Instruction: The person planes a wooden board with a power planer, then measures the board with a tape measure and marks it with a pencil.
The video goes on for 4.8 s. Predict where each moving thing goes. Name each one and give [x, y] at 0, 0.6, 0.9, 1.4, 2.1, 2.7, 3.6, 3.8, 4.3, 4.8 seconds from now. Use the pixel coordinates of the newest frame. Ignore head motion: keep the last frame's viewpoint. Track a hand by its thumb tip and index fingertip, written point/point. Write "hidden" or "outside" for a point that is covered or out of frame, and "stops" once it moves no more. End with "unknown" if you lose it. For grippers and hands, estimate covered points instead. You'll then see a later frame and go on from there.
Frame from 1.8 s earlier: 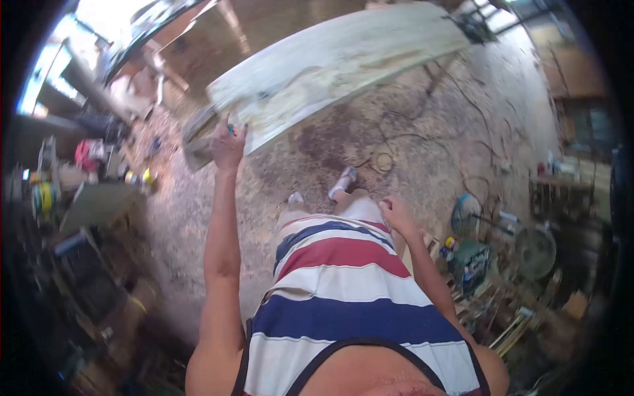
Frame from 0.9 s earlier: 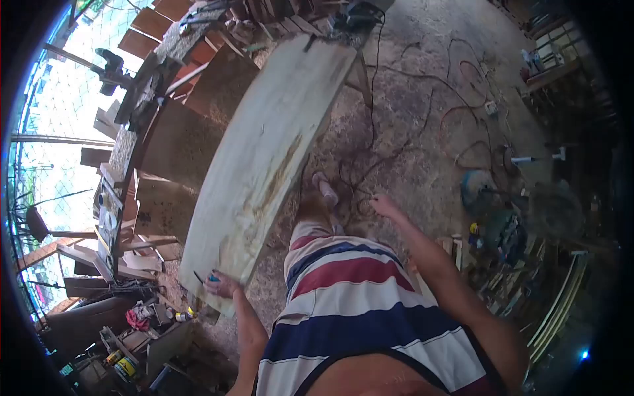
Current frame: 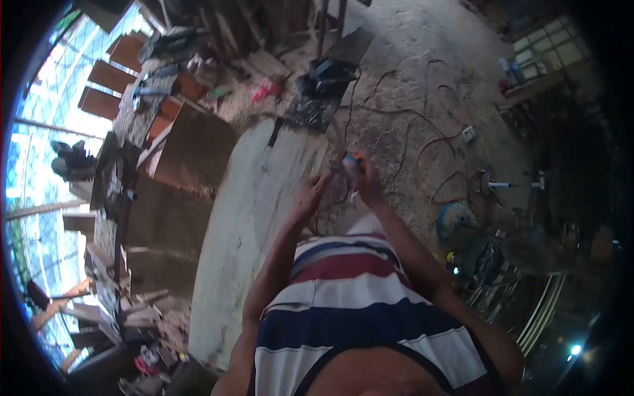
orange and blue tape measure: [351, 160] [316, 109] [320, 109] [319, 109] [319, 109] [319, 112] [380, 321] [373, 337] [329, 364] [268, 361]
left hand: [323, 172]/[320, 168] [284, 191]/[263, 204] [306, 199]/[288, 212] [456, 249]/[458, 249] [467, 223]/[467, 221] [472, 225]/[466, 225] [376, 330]/[373, 320] [368, 343]/[361, 338] [328, 353]/[325, 350] [265, 361]/[264, 357]
right hand: [347, 165]/[352, 155] [327, 117]/[312, 101] [334, 118]/[318, 101] [423, 135]/[417, 132] [389, 138]/[375, 137] [325, 121]/[309, 109] [385, 325]/[374, 319] [368, 334]/[366, 328] [273, 365]/[275, 360] [246, 366]/[243, 361]

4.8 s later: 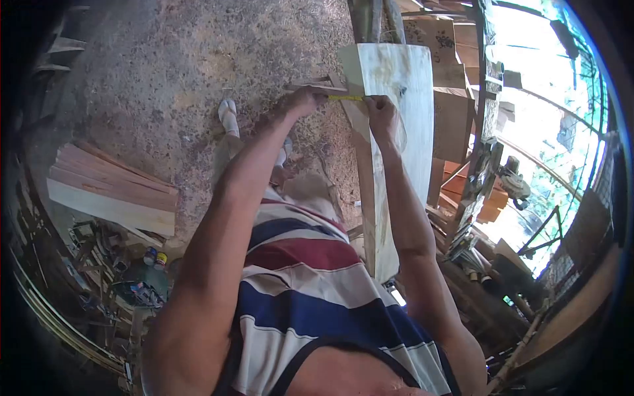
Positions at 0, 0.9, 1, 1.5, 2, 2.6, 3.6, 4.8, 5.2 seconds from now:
orange and blue tape measure: [317, 97] [338, 95] [339, 94] [340, 97] [340, 97] [308, 107] [222, 13] outside hidden
left hand: [324, 97]/[322, 92] [346, 96]/[347, 93] [345, 95]/[347, 92] [344, 95]/[345, 94] [344, 95]/[345, 92] [315, 104]/[313, 101] [205, 26]/[197, 34] outside outside
right hand: [368, 97]/[372, 101] [367, 95]/[371, 101] [366, 95]/[369, 100] [367, 95]/[371, 99] [365, 95]/[369, 99] [370, 89]/[374, 98] [375, 88]/[378, 96] [363, 38]/[383, 57] outside

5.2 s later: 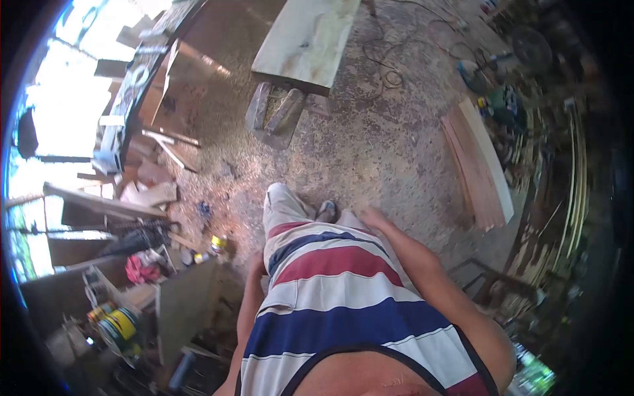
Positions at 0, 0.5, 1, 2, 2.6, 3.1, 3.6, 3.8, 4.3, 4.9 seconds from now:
orange and blue tape measure: hidden hidden hidden [282, 145] [239, 65] [247, 60] [251, 59] [252, 59] [253, 50] [236, 77]
left hand: [272, 256]/[266, 254] [232, 241]/[229, 238] [219, 261]/[217, 255] [295, 145]/[289, 136] [243, 63]/[240, 66] [250, 57]/[251, 58] [258, 58]/[255, 61] [258, 58]/[255, 61] [260, 47]/[257, 50] [242, 72]/[242, 69]
right hand: [357, 216]/[361, 215] [355, 299]/[357, 294] [318, 295]/[319, 293] [294, 153]/[286, 149] [340, 78]/[341, 79] [334, 77]/[340, 82] [299, 67]/[304, 71] [279, 66]/[283, 71] stops

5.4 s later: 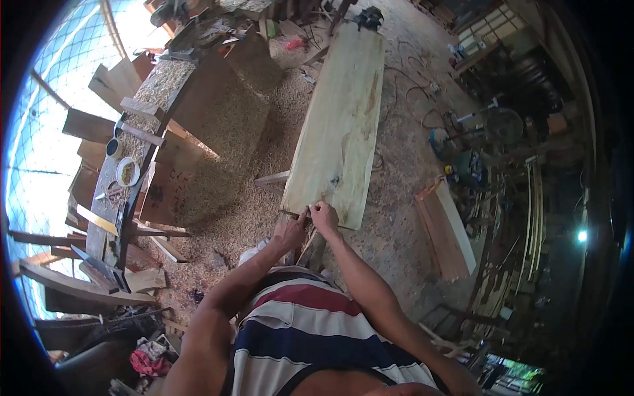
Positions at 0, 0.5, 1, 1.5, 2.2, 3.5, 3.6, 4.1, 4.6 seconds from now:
orange and blue tape measure: [300, 227] [301, 230] [306, 228] [305, 229] [379, 177] [404, 81] [403, 73] [383, 63] [378, 50]
left hand: [303, 230]/[304, 205] [304, 233]/[303, 206] [306, 233]/[305, 205] [311, 232]/[304, 206] [391, 177]/[381, 175] [393, 92]/[391, 94] [379, 107]/[375, 109] [355, 156]/[353, 159] [367, 106]/[367, 109]
right hand: [312, 205]/[315, 209] [312, 205]/[315, 208] [316, 197]/[319, 201] [366, 274]/[365, 273] [419, 219]/[415, 220] [407, 88]/[401, 84] [406, 78]/[401, 74] [384, 64]/[382, 63] [379, 50]/[378, 50]

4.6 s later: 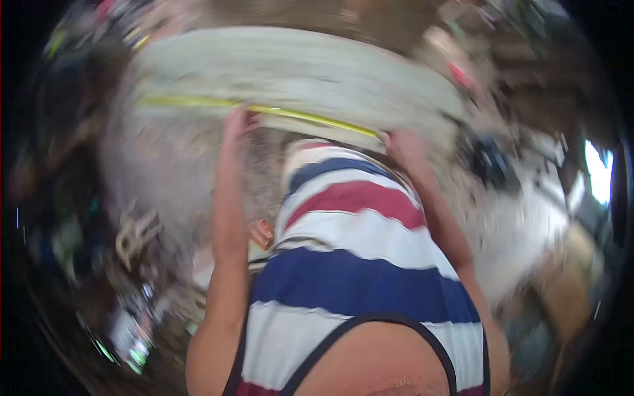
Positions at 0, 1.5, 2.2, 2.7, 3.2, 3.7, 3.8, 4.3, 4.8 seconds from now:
orange and blue tape measure: [386, 138] [455, 168] [457, 169] [456, 168] [459, 163] [461, 147] stops
left hand: [247, 103]/[253, 108] [326, 122]/[321, 130] [326, 122]/[320, 129] [326, 123]/[322, 130] [324, 118]/[319, 125] [300, 85]/[300, 89] [301, 85]/[302, 90] [304, 86]/[304, 91] [307, 86]/[307, 91]
right hand: [381, 136]/[390, 140] [456, 169]/[455, 166] [459, 170]/[455, 166] [457, 169]/[456, 166] [461, 163]/[459, 162] [465, 149]/[464, 147] stops

